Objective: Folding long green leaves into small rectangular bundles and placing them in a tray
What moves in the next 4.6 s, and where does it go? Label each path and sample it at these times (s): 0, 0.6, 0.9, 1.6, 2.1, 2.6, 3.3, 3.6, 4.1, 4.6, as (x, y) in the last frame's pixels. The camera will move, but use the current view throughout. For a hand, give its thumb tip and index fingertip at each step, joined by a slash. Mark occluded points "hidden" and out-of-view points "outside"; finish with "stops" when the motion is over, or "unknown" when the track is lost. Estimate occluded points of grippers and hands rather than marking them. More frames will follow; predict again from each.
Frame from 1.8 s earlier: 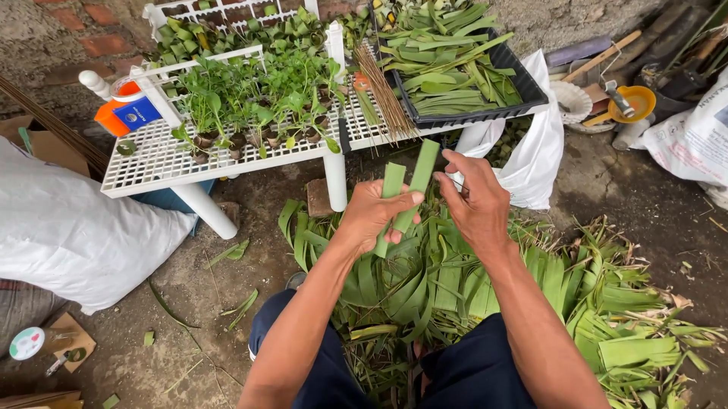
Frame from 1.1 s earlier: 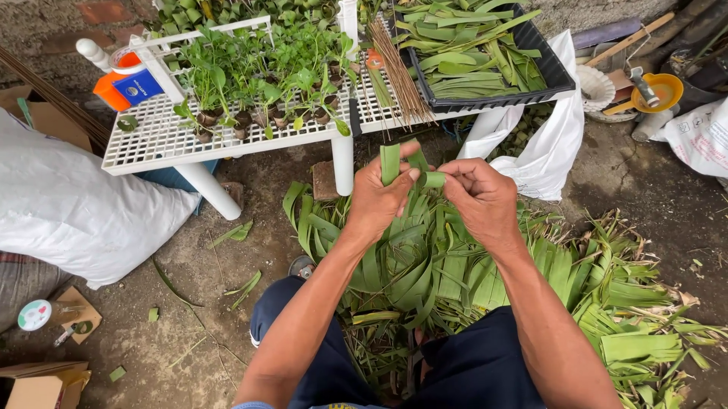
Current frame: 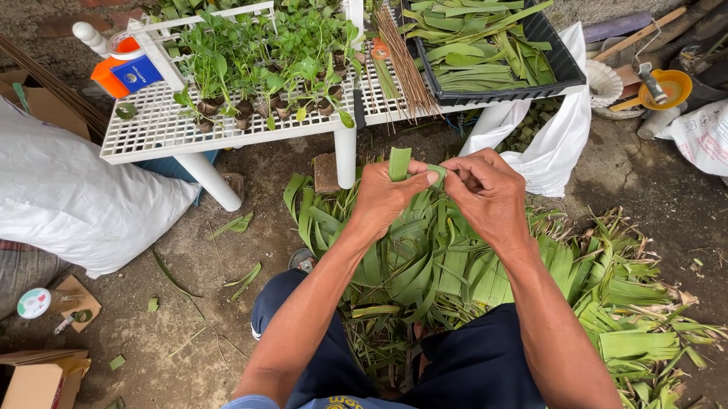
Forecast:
green leaf strip: (437, 172) (423, 157) (424, 157) (429, 156) (426, 156) (438, 171) (436, 183) (438, 173) (438, 178) (439, 166)
green leaf strip: (399, 166) (381, 159) (385, 160) (398, 170) (389, 161) (398, 185) (396, 187) (396, 184) (398, 187) (424, 179)
left hand: (435, 178)/(431, 173) (418, 166)/(412, 154) (422, 163)/(414, 150) (424, 165)/(421, 154) (424, 166)/(424, 157) (434, 169)/(435, 168) (433, 184)/(437, 181) (432, 183)/(439, 175) (432, 187)/(439, 178) (430, 181)/(438, 175)
right hand: (450, 171)/(446, 165) (447, 178)/(440, 161) (442, 179)/(438, 162) (439, 176)/(433, 163) (439, 172)/(435, 165) (453, 173)/(444, 168) (449, 185)/(441, 182) (452, 177)/(447, 174) (450, 184)/(447, 178) (447, 177)/(444, 173)

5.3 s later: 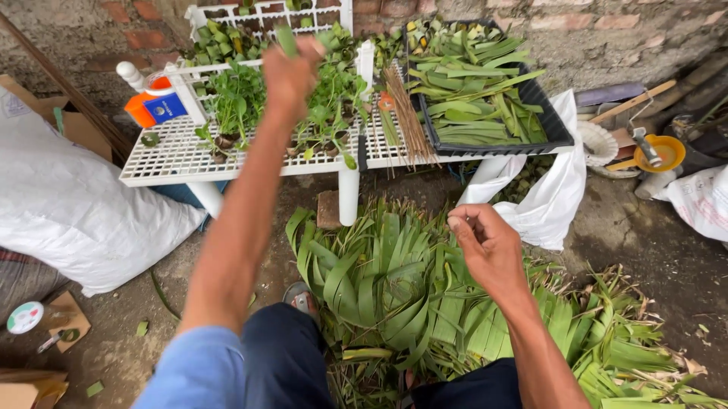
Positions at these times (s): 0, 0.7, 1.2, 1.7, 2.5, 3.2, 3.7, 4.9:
green leaf strip: (287, 42) (359, 165) (410, 176) (391, 218) (399, 213) (398, 218) (345, 391) hidden
green leaf strip: hidden (372, 186) (418, 199) (422, 233) (442, 254) (437, 243) (473, 235) (450, 256)
small bunch of green leaf strips: hidden hidden hidden (413, 212) (413, 210) (408, 213) (386, 374) (417, 249)
left hand: (318, 55)/(318, 51) (381, 167)/(391, 150) (423, 193)/(439, 181) (428, 232)/(426, 233) (421, 219)/(428, 230) (429, 231)/(430, 228) (361, 394)/(366, 392) (432, 276)/(437, 280)
right hand: (453, 222)/(451, 219) (437, 236)/(424, 220) (462, 226)/(454, 213) (475, 225)/(478, 215) (456, 227)/(458, 220) (437, 236)/(434, 239) (472, 225)/(469, 228) (480, 230)/(482, 212)

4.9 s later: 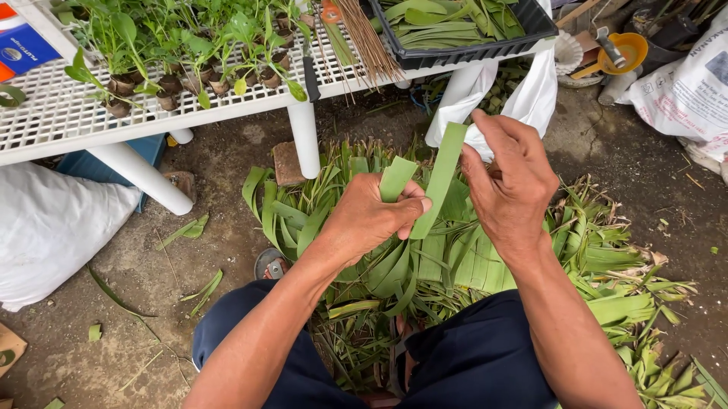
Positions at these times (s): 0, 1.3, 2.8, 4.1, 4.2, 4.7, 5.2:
green leaf strip: (439, 182) (419, 182) (405, 143) (405, 154) (405, 155) (413, 147) (407, 121)
small bunch of green leaf strips: (396, 181) (379, 166) (359, 161) (359, 148) (358, 148) (369, 144) (359, 130)
left hand: (419, 211)/(427, 215) (416, 183)/(406, 163) (397, 155)/(395, 137) (394, 167)/(407, 156) (394, 168)/(407, 157) (404, 164)/(415, 152) (402, 137)/(403, 125)
right hand: (472, 143)/(474, 117) (427, 174)/(426, 168) (421, 164)/(418, 149) (421, 155)/(412, 152) (421, 157)/(412, 153) (424, 156)/(418, 150) (432, 135)/(419, 125)

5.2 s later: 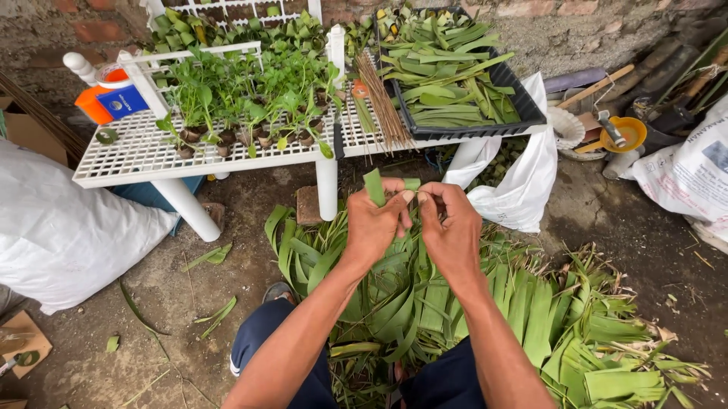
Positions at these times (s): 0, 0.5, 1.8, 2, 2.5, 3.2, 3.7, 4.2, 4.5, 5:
green leaf strip: (412, 184) outside hidden hidden hidden hidden hidden hidden hidden hidden
small bunch of green leaf strips: (374, 187) outside (333, 160) (348, 166) (395, 201) (404, 208) (391, 190) (407, 201) (409, 203) (386, 197)
green leaf strip: hidden hidden (365, 170) (375, 180) (415, 219) (426, 221) (434, 207) (432, 213) (436, 208) (462, 196)
left hand: (407, 195)/(409, 187) (275, 7)/(270, 12) (372, 169)/(380, 164) (380, 177)/(381, 178) (423, 218)/(427, 216) (429, 219)/(443, 229) (419, 207)/(427, 206) (421, 220)/(438, 223) (431, 212)/(444, 232) (406, 201)/(418, 212)
right hand: (431, 197)/(421, 188) (438, 204)/(432, 204) (401, 239)/(387, 233) (440, 210)/(429, 201) (414, 203)/(414, 197) (421, 198)/(421, 201) (436, 194)/(435, 199) (441, 190)/(438, 201) (430, 191)/(433, 209) (463, 179)/(455, 188)

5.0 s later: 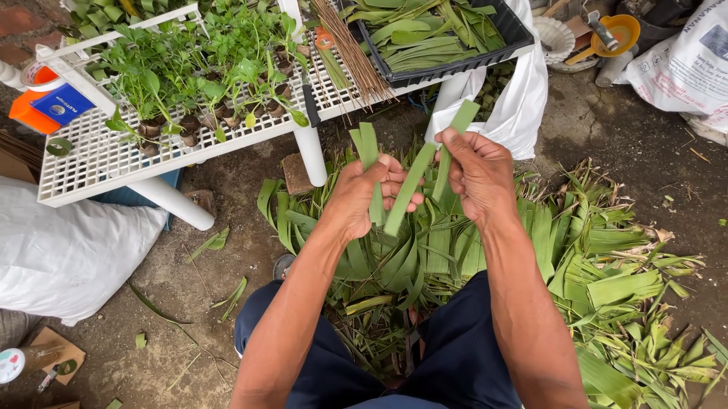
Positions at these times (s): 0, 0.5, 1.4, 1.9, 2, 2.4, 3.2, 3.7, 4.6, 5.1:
small bunch of green leaf strips: (370, 162) (381, 158) (369, 143) (333, 141) (329, 140) (295, 128) (369, 159) (393, 169) (357, 148) (365, 152)
green leaf strip: (450, 148) (433, 156) (419, 152) (384, 141) (380, 136) (417, 152) (405, 186) (422, 184) (409, 171) (409, 166)
left hand: (392, 164)/(407, 172) (417, 178)/(410, 160) (391, 156)/(401, 162) (385, 151)/(380, 153) (384, 148)/(377, 150) (332, 130)/(338, 127) (412, 177)/(413, 183) (411, 195)/(414, 192) (392, 161)/(391, 150) (398, 165)/(401, 150)
right hand: (449, 130)/(442, 140) (430, 133)/(426, 140) (421, 142)/(416, 153) (435, 144)/(422, 142) (422, 153)/(413, 149) (446, 155)/(445, 153) (429, 156)/(419, 147) (438, 144)/(432, 138) (410, 167)/(409, 160) (407, 162)/(409, 148)

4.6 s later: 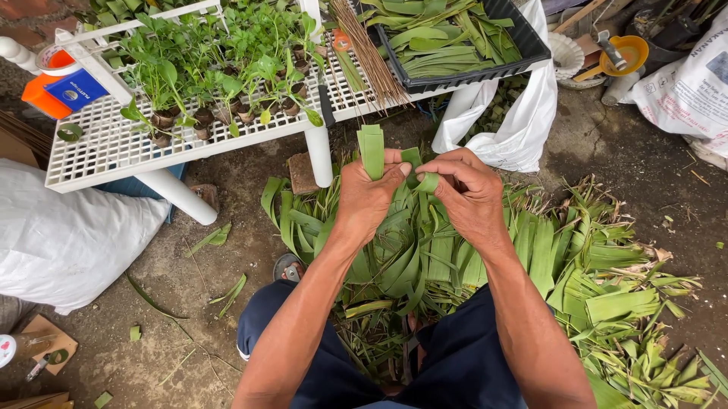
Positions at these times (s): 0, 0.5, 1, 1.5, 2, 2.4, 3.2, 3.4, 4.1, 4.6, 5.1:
small bunch of green leaf strips: (372, 152) (380, 156) (392, 160) (390, 161) (395, 164) (387, 159) (390, 164) (394, 168) (394, 159) (366, 150) (366, 151)
green leaf strip: (423, 177) (424, 173) (422, 187) (428, 185) (435, 201) (441, 175) (428, 174) (432, 176) (435, 179) (417, 167) (419, 170)
left hand: (407, 167)/(406, 155) (413, 171)/(416, 156) (407, 168)/(411, 163) (428, 182)/(427, 185) (431, 197)/(430, 192) (418, 178)/(425, 172) (410, 176)/(416, 152) (414, 176)/(423, 156) (427, 183)/(419, 179) (414, 174)/(410, 171) (415, 174)/(415, 171)
right hand: (426, 174)/(425, 167) (423, 169)/(426, 155) (438, 163)/(447, 149) (439, 163)/(443, 151) (449, 160)/(437, 157) (433, 166)/(436, 158) (420, 170)/(429, 154) (424, 169)/(443, 144) (433, 174)/(429, 167) (436, 166)/(435, 148) (439, 162)/(421, 157)

